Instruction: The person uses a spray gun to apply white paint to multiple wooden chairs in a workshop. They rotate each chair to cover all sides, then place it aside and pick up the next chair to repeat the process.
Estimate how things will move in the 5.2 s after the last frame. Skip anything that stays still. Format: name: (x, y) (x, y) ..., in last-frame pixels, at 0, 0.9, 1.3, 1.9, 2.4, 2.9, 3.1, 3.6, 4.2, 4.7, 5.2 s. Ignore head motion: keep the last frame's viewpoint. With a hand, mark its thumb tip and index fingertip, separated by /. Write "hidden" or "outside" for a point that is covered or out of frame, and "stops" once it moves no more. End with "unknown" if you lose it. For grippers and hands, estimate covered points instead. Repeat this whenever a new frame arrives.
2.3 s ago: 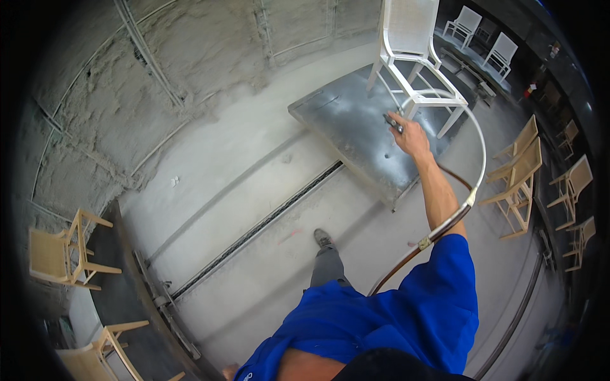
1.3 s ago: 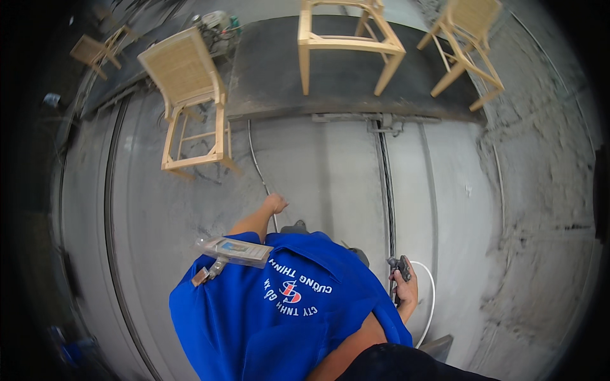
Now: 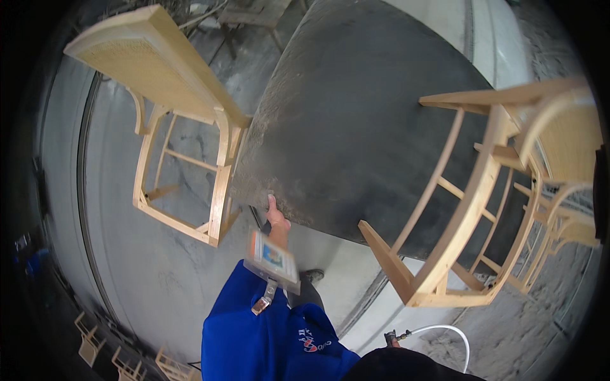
metal spray gun: (392, 340) (385, 331) (375, 335) (362, 314) (353, 296) (361, 305) (369, 285) hidden hidden (429, 199) (424, 192)
white and brown spray hose: (457, 333) (460, 325) (453, 323) (454, 327) (449, 305) (428, 273) (366, 238) hidden hidden hidden hidden
wooden cane-back chair: (181, 124) (178, 129) (141, 77) stops
dark metal platform cart: (367, 133) (375, 136) (375, 136) (381, 134) (395, 138) (406, 136) (403, 129) (403, 129) (405, 120) (408, 114) (408, 114)
paint pump on metal stand: (253, 19) (253, 19) (253, 19) (253, 19) (253, 19) (253, 19) (253, 19) (253, 19) (253, 19) (261, 8) (239, 10)
left hand: (267, 193)/(273, 196) (233, 192)/(217, 173) (236, 174)/(223, 181) (253, 155)/(260, 160) (275, 96)/(263, 114) (284, 63)/(263, 77) (266, 38)/(263, 52) (256, 71)/(251, 75) (277, 66)/(277, 73) (274, 29)/(273, 40) (248, 33)/(248, 45)
right hand: (388, 356)/(391, 339) (382, 347)/(383, 322) (372, 354)/(373, 333) (366, 342)/(360, 311) (364, 319)/(359, 286) (366, 326)/(366, 294) (371, 307)/(373, 276) (380, 231)/(386, 209) (396, 226)/(396, 207) (418, 208)/(413, 192) (420, 201)/(409, 185)

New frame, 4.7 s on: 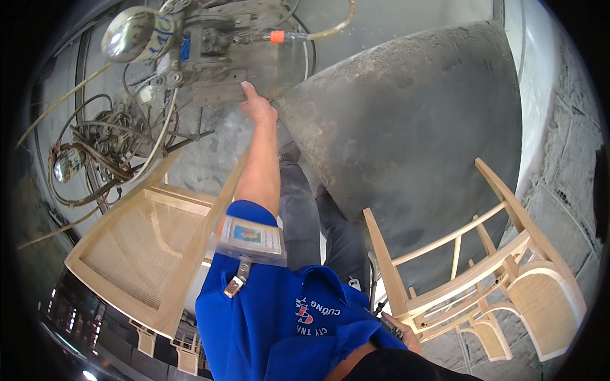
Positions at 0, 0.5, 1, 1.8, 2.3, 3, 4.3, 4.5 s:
metal spray gun: (391, 327) (388, 326) (365, 324) (320, 328) (316, 321) (303, 316) (233, 334) (224, 329)
white and brown spray hose: hidden hidden outside outside outside (243, 370) (239, 371) (229, 360)
wooden cane-back chair: (481, 331) (481, 331) (481, 331) (481, 331) (481, 331) (481, 331) (392, 308) (365, 329)
dark metal platform cart: (415, 148) (415, 148) (415, 148) (432, 180) (372, 176) stops
paint pump on metal stand: (214, 52) (207, 53) (251, 71) stops
left hand: (244, 82)/(247, 83) (214, 92)/(221, 97) (243, 113)/(253, 118) (417, 65)/(392, 51) (341, 154)/(336, 156) (402, 250)/(400, 246) (380, 327)/(382, 320) (349, 337)/(351, 334)
right hand: (381, 334)/(385, 317) (379, 338)/(382, 316) (358, 337)/(370, 315) (304, 339)/(328, 321) (303, 328)/(326, 313) (298, 317)/(312, 311) (233, 334)/(235, 333) (223, 328)/(226, 330)

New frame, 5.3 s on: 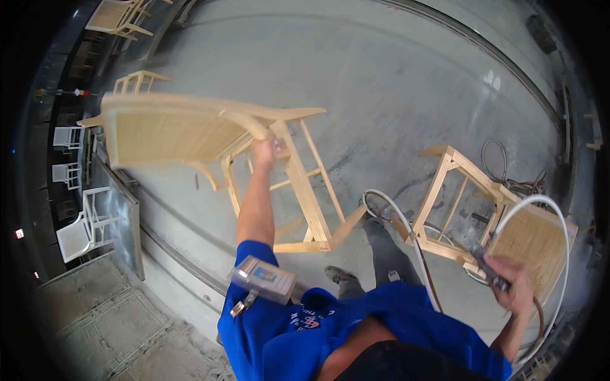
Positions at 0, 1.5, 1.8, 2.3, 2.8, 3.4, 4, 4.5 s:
metal spray gun: (491, 271) (294, 376) outside outside outside outside outside outside
white and brown spray hose: (562, 248) outside outside outside outside outside outside outside
wooden cane-back chair: (243, 157) hidden hidden hidden hidden hidden (426, 380) (426, 380)
left hand: (273, 136)/(274, 137) outside outside outside outside outside outside outside
right hand: (492, 286)/(487, 258) (301, 379)/(288, 372) outside outside outside outside outside outside

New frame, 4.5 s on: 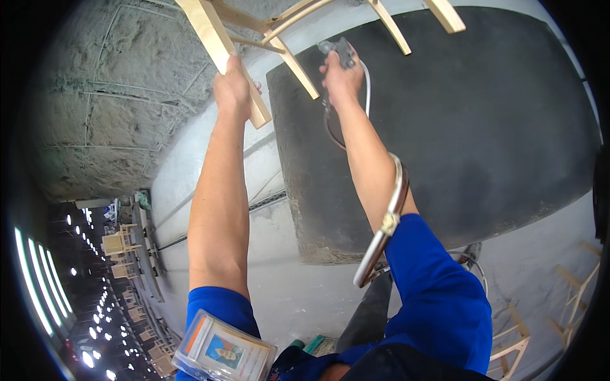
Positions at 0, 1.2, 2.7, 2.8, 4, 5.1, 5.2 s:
metal spray gun: (340, 52) outside (362, 54) (353, 61) (474, 70) hidden hidden
white and brown spray hose: (390, 223) (372, 189) (442, 262) (439, 264) (448, 221) (575, 171) (567, 165)
wooden cane-back chair: (276, 19) outside outside outside outside outside outside
left hand: (236, 53)/(242, 70) (257, 67)/(237, 66) (290, 35)/(257, 35) (287, 33)/(256, 33) (262, 8)/(252, 14) (280, 56)/(243, 51) (288, 58)/(250, 53)
right hand: (331, 57)/(341, 45) (309, 1)/outside (367, 67)/(364, 38) (357, 76)/(349, 48) (468, 66)/(478, 68) unknown

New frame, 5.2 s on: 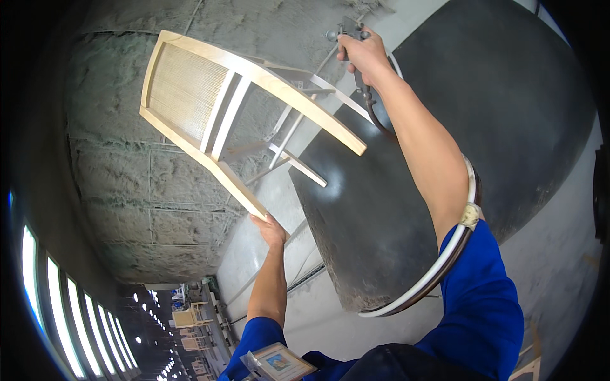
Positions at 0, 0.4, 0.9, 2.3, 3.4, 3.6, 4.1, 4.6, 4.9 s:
metal spray gun: (353, 40) (269, 8) (138, 76) (266, 200) (511, 295) (553, 303) (438, 56) (457, 67) (517, 120)
white and brown spray hose: (470, 215) (478, 181) (305, 75) (161, 226) outside outside (588, 226) hidden hidden
wooden cane-back chair: (238, 114) (230, 117) (191, 148) (241, 140) (294, 168) (311, 166) (297, 182) stops
left hand: (268, 214)/(249, 214) (281, 212)/(261, 213) (303, 205)/(281, 203) (305, 176)/(306, 174) (358, 234)/(352, 235) (362, 225)/(358, 228) (531, 303)/(535, 275) (525, 311)/(526, 302) (498, 338)/(504, 329)
right hand: (338, 36)/(342, 39) (252, 4)/(254, 5) (133, 88)/(128, 78) (267, 201)/(267, 202) (510, 315)/(529, 257) (565, 306)/(570, 266) (444, 67)/(419, 54) (457, 73)/(438, 67) (513, 105)/(500, 104)

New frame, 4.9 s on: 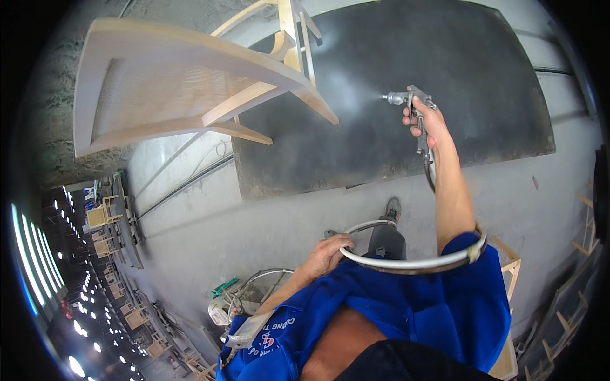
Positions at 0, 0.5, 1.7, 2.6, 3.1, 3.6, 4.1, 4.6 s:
metal spray gun: (413, 105) (399, 145) (272, 192) (257, 207) (244, 233) (272, 164) (332, 168) (276, 160)
white and brown spray hose: (472, 252) (399, 280) (270, 315) (238, 278) (232, 313) (269, 322) (297, 274) (259, 300)
left hand: (345, 250)/(350, 243) (304, 258)/(305, 253) (220, 270)/(216, 264) (207, 230)/(208, 228) (198, 240)/(197, 238) (209, 254)/(211, 252) (205, 257)/(206, 252) (199, 244)/(201, 241)
right hand: (413, 93)/(406, 88) (402, 138)/(399, 130) (259, 198)/(283, 179) (247, 208)/(262, 194) (234, 235)/(246, 221) (259, 157)/(265, 143) (327, 165)/(329, 162) (269, 160)/(276, 144)

